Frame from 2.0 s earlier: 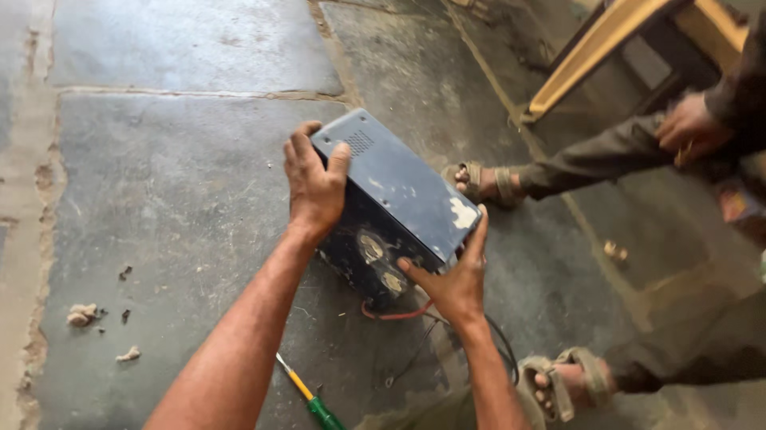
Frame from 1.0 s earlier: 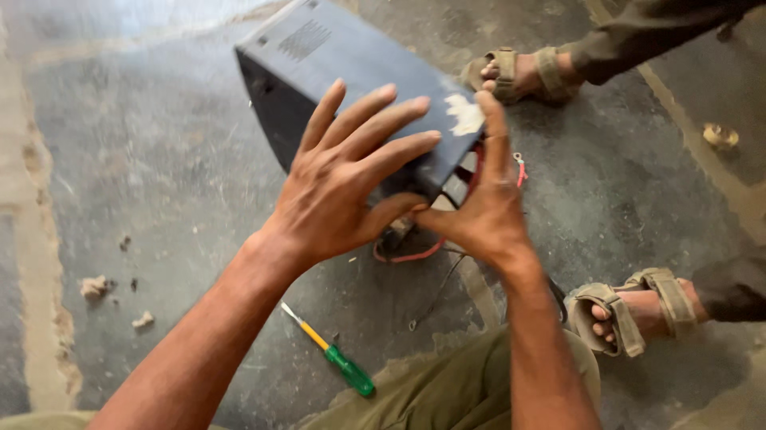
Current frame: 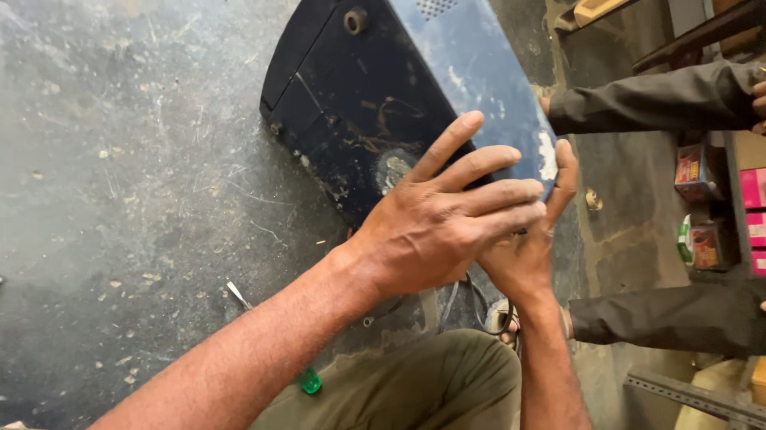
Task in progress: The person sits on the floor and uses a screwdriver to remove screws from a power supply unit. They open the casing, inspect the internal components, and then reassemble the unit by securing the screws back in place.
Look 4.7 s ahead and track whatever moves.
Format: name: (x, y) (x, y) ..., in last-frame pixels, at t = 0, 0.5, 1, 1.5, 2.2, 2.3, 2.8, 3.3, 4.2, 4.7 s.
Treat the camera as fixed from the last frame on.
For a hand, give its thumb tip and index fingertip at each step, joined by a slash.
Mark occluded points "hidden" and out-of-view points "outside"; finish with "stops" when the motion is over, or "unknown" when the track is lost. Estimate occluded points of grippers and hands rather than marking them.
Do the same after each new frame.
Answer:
dark blue power supply unit: (407, 107) (442, 96) (498, 134) (481, 141) (485, 131) (488, 133) (488, 129) (488, 127) (486, 128) (490, 142)
green and yellow screwdriver: (302, 373) (302, 373) (302, 373) (302, 373) (302, 373) (302, 373) (302, 373) (302, 373) (302, 373) (238, 337)
small dark screw: (301, 327) (301, 327) (301, 327) hidden hidden hidden (509, 225) (522, 227) hidden hidden
left hand: (485, 217)/(532, 213) (476, 223)/(521, 197) (454, 232)/(499, 196) (454, 231)/(497, 200) (451, 224)/(495, 196) (449, 224)/(492, 196) (440, 218)/(483, 190) (440, 216)/(482, 188) (442, 214)/(480, 186) (452, 224)/(496, 193)
right hand: (453, 216)/(562, 151) (436, 230)/(573, 167) (391, 263)/(390, 267) (317, 317)/(308, 304) (447, 274)/(448, 264) (496, 237)/(502, 224) (487, 225)/(492, 213) (498, 222)/(513, 216) (509, 199)/(472, 219) (231, 344)/(242, 317)

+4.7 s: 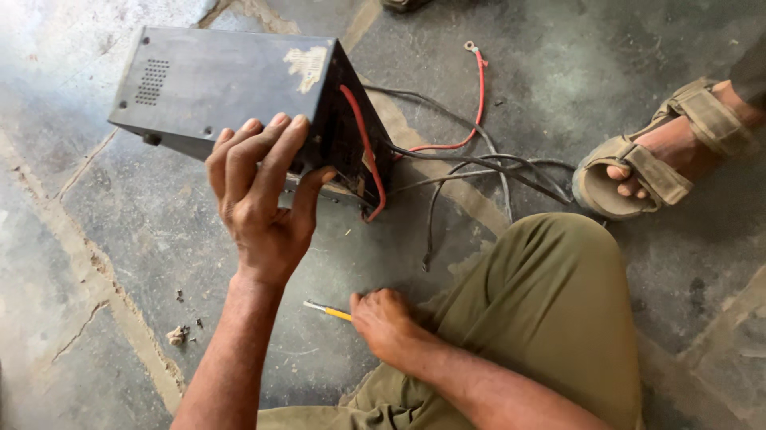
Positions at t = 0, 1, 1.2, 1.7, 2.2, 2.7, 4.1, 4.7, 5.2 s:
dark blue power supply unit: (245, 105) (243, 102) (244, 101) (241, 100) (240, 100) (239, 96) (238, 98) (237, 98) (225, 98)
green and yellow screwdriver: (353, 318) (450, 126) (448, 129) (447, 125) (440, 126) (441, 143) (436, 147) (431, 146) (413, 147)
right hand: (363, 323)/(358, 303) (507, 125)/(530, 108) (501, 129)/(526, 115) (499, 127)/(526, 108) (504, 143)/(501, 113) (493, 140)/(516, 132) (481, 137)/(501, 131) (451, 167)/(463, 132) (428, 176)/(421, 131)

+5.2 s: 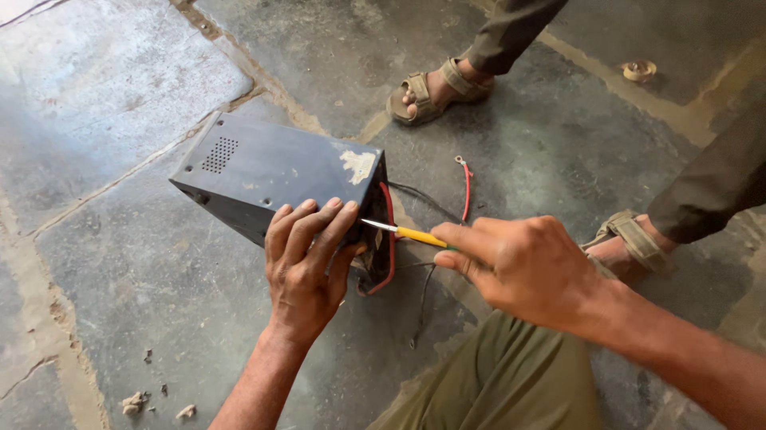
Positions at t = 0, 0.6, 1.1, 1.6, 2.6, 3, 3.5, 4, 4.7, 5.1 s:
dark blue power supply unit: (285, 182) (270, 186) (253, 200) (293, 204) (272, 226) stops
green and yellow screwdriver: (443, 242) (445, 241) (439, 255) (413, 276) (436, 266) (445, 266) (443, 267) (446, 268) (432, 268) (429, 267)
small metal screw: hidden hidden hidden hidden (157, 403) (154, 387) (151, 367) (148, 348) hidden hidden
left hand: (354, 244)/(350, 208) (357, 241)/(351, 204) (356, 241)/(352, 198) (192, 172)/(192, 169) (103, 391)/(100, 380) (158, 401)/(154, 389) (149, 385)/(154, 379) (159, 342)/(152, 338) (240, 259)/(233, 246) (266, 232)/(261, 220)
right hand: (443, 265)/(439, 229) (443, 263)/(444, 232) (435, 266)/(440, 268) (374, 279)/(399, 242) (419, 251)/(421, 241) (429, 251)/(429, 245) (428, 252)/(428, 248) (431, 252)/(431, 249) (418, 253)/(417, 248) (415, 252)/(417, 245)

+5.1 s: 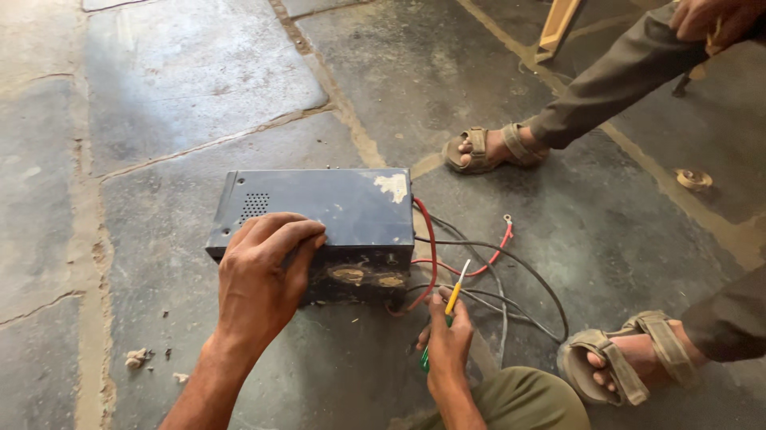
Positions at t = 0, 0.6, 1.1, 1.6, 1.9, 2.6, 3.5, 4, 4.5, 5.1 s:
dark blue power supply unit: (321, 229) (319, 232) (325, 227) (333, 228) (335, 225) (333, 224) (339, 222) (356, 219) (358, 227) (358, 227)
green and yellow screwdriver: (446, 317) (449, 318) (449, 321) (508, 321) (541, 297) (372, 229) (352, 229) (410, 303) (352, 382) (350, 374)
left hand: (317, 238)/(316, 226) (316, 255)/(318, 233) (322, 246)/(320, 230) (325, 248)/(320, 230) (329, 246)/(323, 225) (329, 250)/(314, 210) (331, 245)/(320, 213) (326, 251)/(316, 210) (337, 391)/(334, 367) (327, 358)/(326, 360)
right hand: (436, 298)/(439, 292) (440, 297)/(441, 292) (441, 309)/(440, 298) (496, 333)/(513, 309) (570, 324)/(601, 295) (356, 229)/(348, 213) (370, 237)/(351, 215) (388, 318)/(414, 297) (359, 390)/(348, 358) (359, 362)/(363, 359)

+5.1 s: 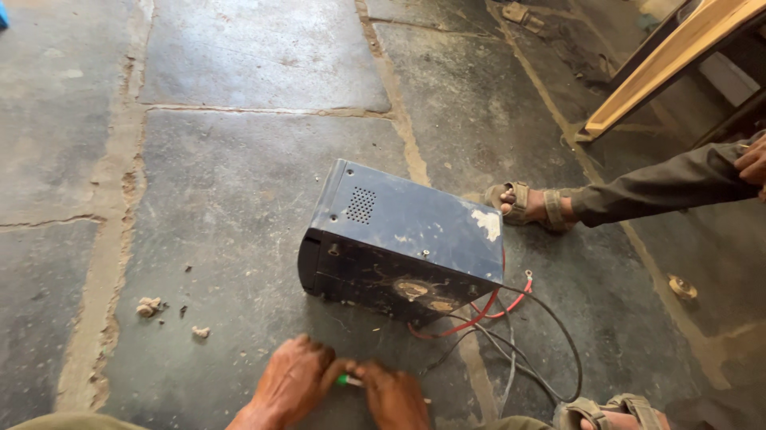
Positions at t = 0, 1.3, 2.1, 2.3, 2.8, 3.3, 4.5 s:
green and yellow screwdriver: (354, 381) (343, 373) (424, 393) (456, 427) (570, 292) (499, 240) (473, 207)
left hand: (341, 361)/(335, 361) (340, 356)/(331, 362) (418, 280)/(417, 236) (420, 269)/(421, 247) stops
right hand: (363, 371)/(364, 369) (383, 362)/(379, 368) (414, 401)/(427, 374) outside/(457, 395) (608, 274)/(701, 245) (518, 221)/(587, 183) (485, 175)/(517, 109)

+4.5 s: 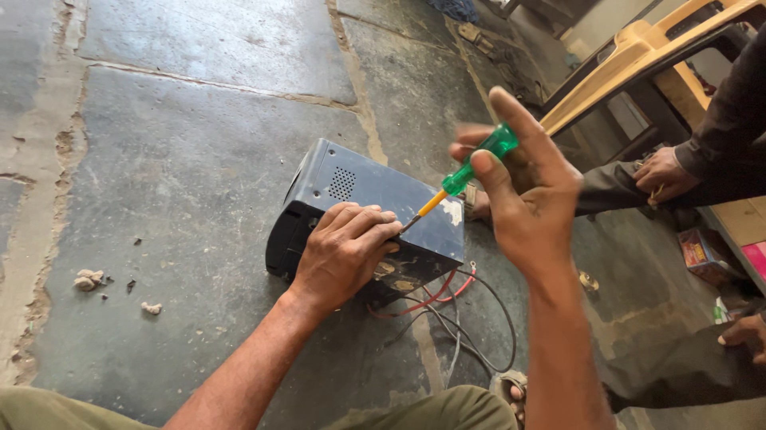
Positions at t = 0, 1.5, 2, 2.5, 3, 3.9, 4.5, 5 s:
right hand: (470, 155)/(496, 105) (468, 160)/(507, 109) (472, 158)/(502, 112) (488, 159)/(508, 112) (477, 158)/(508, 113) (461, 154)/(482, 90) (493, 112)/(462, 121) (545, 106)/(476, 136)

